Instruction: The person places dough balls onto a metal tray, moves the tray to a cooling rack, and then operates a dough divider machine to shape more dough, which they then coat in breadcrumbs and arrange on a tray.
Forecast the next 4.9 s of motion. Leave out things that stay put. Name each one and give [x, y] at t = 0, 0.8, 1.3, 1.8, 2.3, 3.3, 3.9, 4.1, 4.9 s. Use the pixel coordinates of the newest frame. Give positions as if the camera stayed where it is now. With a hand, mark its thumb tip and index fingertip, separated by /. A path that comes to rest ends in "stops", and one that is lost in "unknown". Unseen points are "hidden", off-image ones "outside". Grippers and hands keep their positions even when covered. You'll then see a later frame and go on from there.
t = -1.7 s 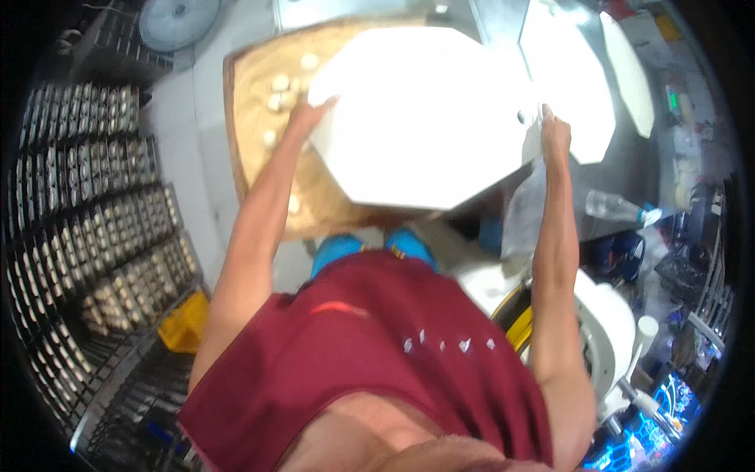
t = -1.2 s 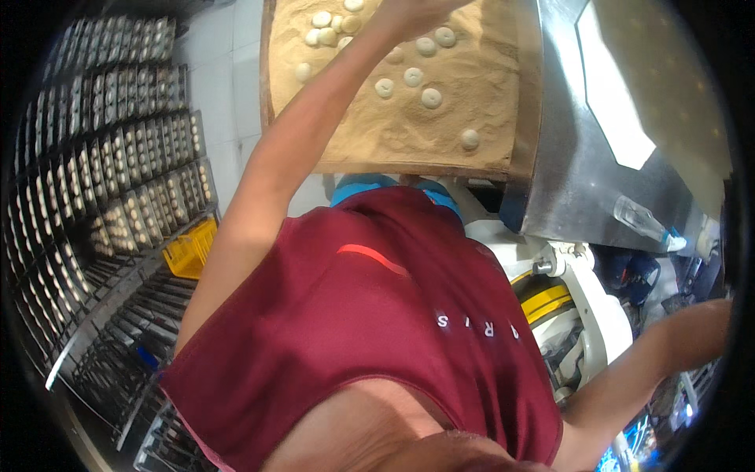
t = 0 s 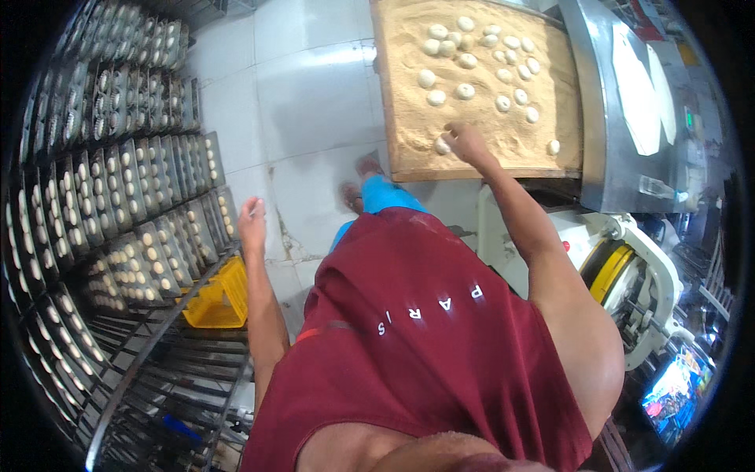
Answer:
dough ball: hidden [437, 37] [418, 49] [410, 38] [409, 37] [422, 44] [433, 43] [445, 6] outside
dough ball: [426, 78] [448, 41] [429, 50] [410, 47] [407, 49] [410, 51] [424, 59] [455, 29] outside
left hand: [260, 201]/[255, 199] [355, 47]/[364, 35] [405, 47]/[424, 50] [395, 37]/[416, 37] [392, 27]/[410, 26] [417, 45]/[429, 45] [421, 50]/[434, 49] [433, 16]/[441, 16] outside
right hand: [442, 136]/[447, 130] [432, 59]/[447, 58] [414, 61]/[429, 71] [398, 58]/[412, 64] [395, 61]/[410, 66] [401, 63]/[414, 67] [416, 71]/[426, 77] [448, 43]/[456, 51] [443, 2]/[449, 8]

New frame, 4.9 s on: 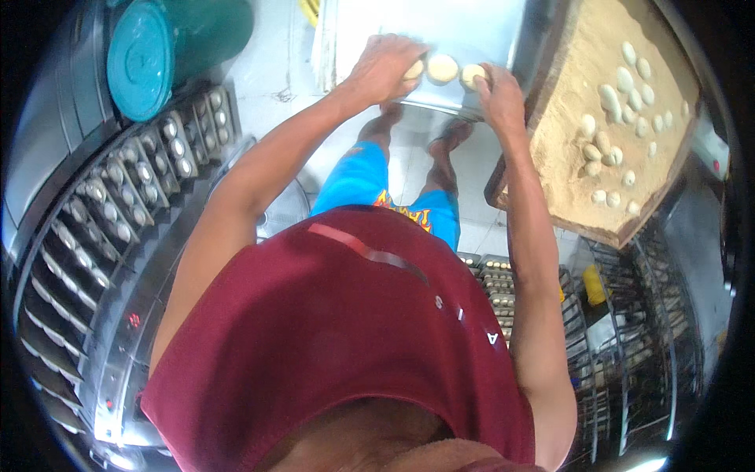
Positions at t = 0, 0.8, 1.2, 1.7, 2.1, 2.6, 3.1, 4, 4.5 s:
dough ball: [412, 70] hidden hidden hidden [370, 63] stops
dough ball: hidden [607, 99] [593, 104] [577, 112] [569, 121] [582, 97] [521, 61] [383, 22] hidden
dough ball: hidden [575, 123] [561, 135] [560, 145] [548, 155] [567, 141] [554, 144] [431, 28] hidden
left hand: [414, 79]/[426, 48] [597, 98]/[608, 83] [570, 106]/[587, 102] [570, 119]/[587, 106] [543, 125]/[569, 116] [586, 80]/[593, 61] [562, 111]/[572, 103] [386, 24]/[386, 9] [391, 62]/[389, 22]
right hand: [478, 79]/[483, 67] [565, 127]/[580, 115] [546, 142]/[561, 126] [543, 147]/[561, 131] [532, 164]/[548, 148] [558, 143]/[572, 134] [543, 147]/[558, 136] [433, 35]/[440, 19] [406, 62]/[427, 24]

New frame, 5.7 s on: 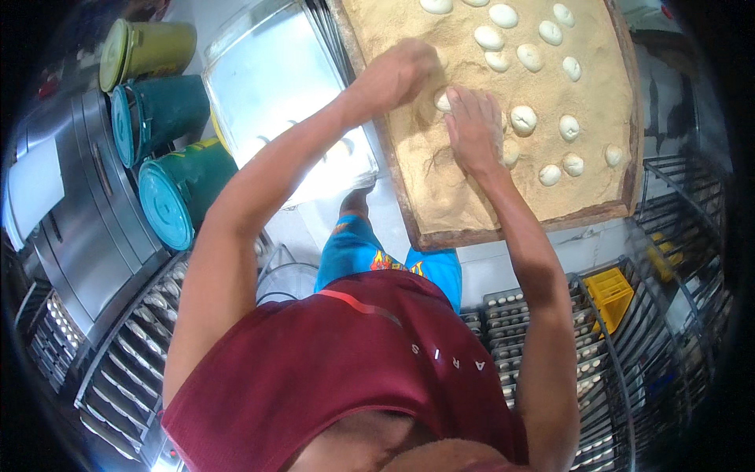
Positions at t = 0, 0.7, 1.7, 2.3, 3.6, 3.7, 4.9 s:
dough ball: hidden [439, 66] [427, 57] [264, 113] [246, 117] stops
dough ball: [445, 100] [463, 87] [482, 90] [328, 116] hidden hidden hidden
dough ball: hidden hidden hidden hidden [455, 69] [454, 74] [458, 46]
left hand: [427, 75]/[440, 66] [432, 80]/[449, 53] [428, 67]/[422, 48] [263, 111]/[260, 103] [416, 74]/[430, 46] [415, 76]/[429, 47] [410, 51]/[417, 28]
right hand: [449, 117]/[451, 90] [468, 91]/[477, 74] [479, 94]/[498, 84] [333, 113]/[337, 99] [460, 86]/[454, 63] [463, 86]/[456, 62] [464, 70]/[472, 42]

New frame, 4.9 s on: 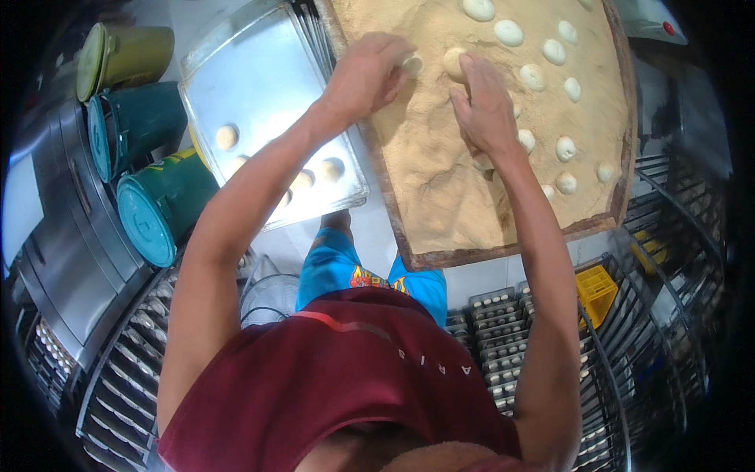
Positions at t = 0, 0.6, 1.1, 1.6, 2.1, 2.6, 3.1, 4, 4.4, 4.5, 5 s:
dough ball: [409, 64] [419, 29] [327, 74] [264, 120] [256, 121] [249, 122] stops
dough ball: [455, 63] [451, 78] [457, 86] [394, 84] [292, 99] [281, 98] stops
dough ball: hidden hidden hidden hidden hidden [468, 5] [451, 20] [424, 47] [317, 66] [249, 85] [216, 105]
dough ball: hidden hidden hidden hidden hidden [498, 29] [469, 63] [469, 60] [411, 43] [321, 65] [240, 86]
left hand: [404, 69]/[413, 43] [409, 31]/[404, 14] [426, 55]/[423, 39] [264, 119]/[259, 107] [274, 138]/[262, 110] [340, 77]/[333, 38] [440, 64]/[448, 46] [434, 61]/[428, 38] [322, 74]/[313, 53] [258, 88]/[246, 75] [223, 106]/[214, 90]
right hand: [459, 88]/[469, 58] [449, 92]/[456, 67] [453, 90]/[471, 75] [381, 95]/[399, 85] [294, 119]/[289, 88] [422, 54]/[430, 26] [474, 81]/[474, 54] [469, 67]/[481, 50] [405, 46]/[420, 33] [321, 65]/[334, 47] [245, 98]/[236, 74]

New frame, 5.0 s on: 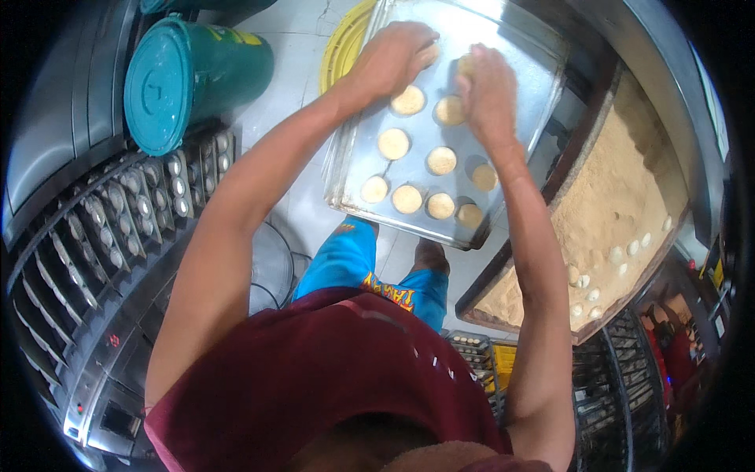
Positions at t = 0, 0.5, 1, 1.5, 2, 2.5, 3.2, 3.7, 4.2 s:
dough ball: hidden [656, 255] [640, 265] [630, 248] [608, 206] [555, 135] [419, 17] [431, 13] [431, 13]
dough ball: hidden [644, 259] [622, 269] [620, 278] [615, 261] [601, 216] [517, 93] [513, 96] [510, 98]
dough ball: hidden [646, 242] [646, 242] [646, 242] [646, 242] [646, 242] [646, 242] [636, 236] [618, 260]
left hand: [432, 60]/[435, 35] [421, 87]/[430, 46] [622, 248]/[635, 251] [626, 234]/[637, 228] [617, 233]/[621, 225] [550, 139]/[548, 112] [413, 11]/outside [552, 149]/[567, 140] [601, 243]/[611, 247]
right hand: [457, 79]/[474, 51] [527, 138]/[559, 116] [612, 258]/[625, 251] [613, 263]/[624, 258] [607, 257]/[615, 256] [594, 209]/[604, 202] [521, 99]/[532, 84] [633, 232]/[644, 231] [614, 256]/[622, 247]

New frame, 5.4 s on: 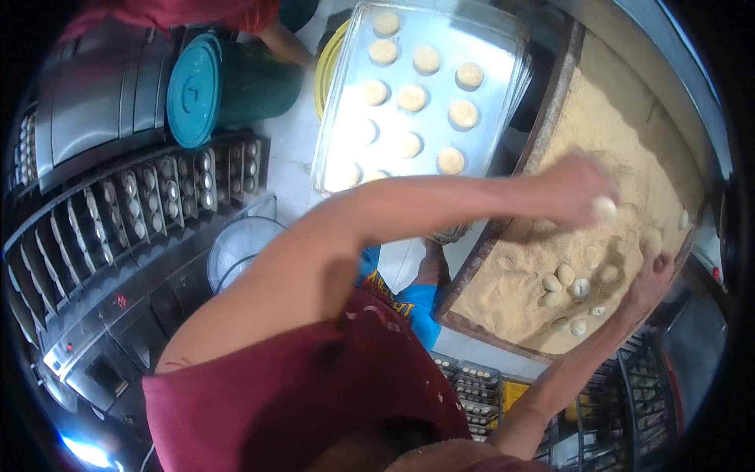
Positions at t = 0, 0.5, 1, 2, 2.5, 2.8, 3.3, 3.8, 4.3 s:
metal baking tray: [419, 112] [419, 112] [419, 112] [416, 138] [398, 150] [466, 290] [514, 412] [476, 445] [468, 444]
dough ball: [603, 209] [444, 34] [438, 27] [481, 437] outside stops
dough ball: [651, 242] [479, 46] [473, 40] [469, 436] [455, 471] stops
left hand: [597, 216]/[606, 197] [440, 35]/[441, 22] [442, 71]/[447, 30] [332, 124]/[333, 123] [278, 152]/[293, 149] [334, 241]/[347, 210] [527, 395]/[532, 382] [513, 450]/[514, 439] [508, 448]/[509, 439]
right hand: [649, 243]/[656, 242] [485, 48]/[499, 38] [458, 72]/[484, 45] [475, 216]/[475, 219] [444, 267]/[434, 257] [460, 380]/[452, 363] [452, 432]/[451, 423] [432, 439]/[437, 430] [432, 438]/[436, 430]

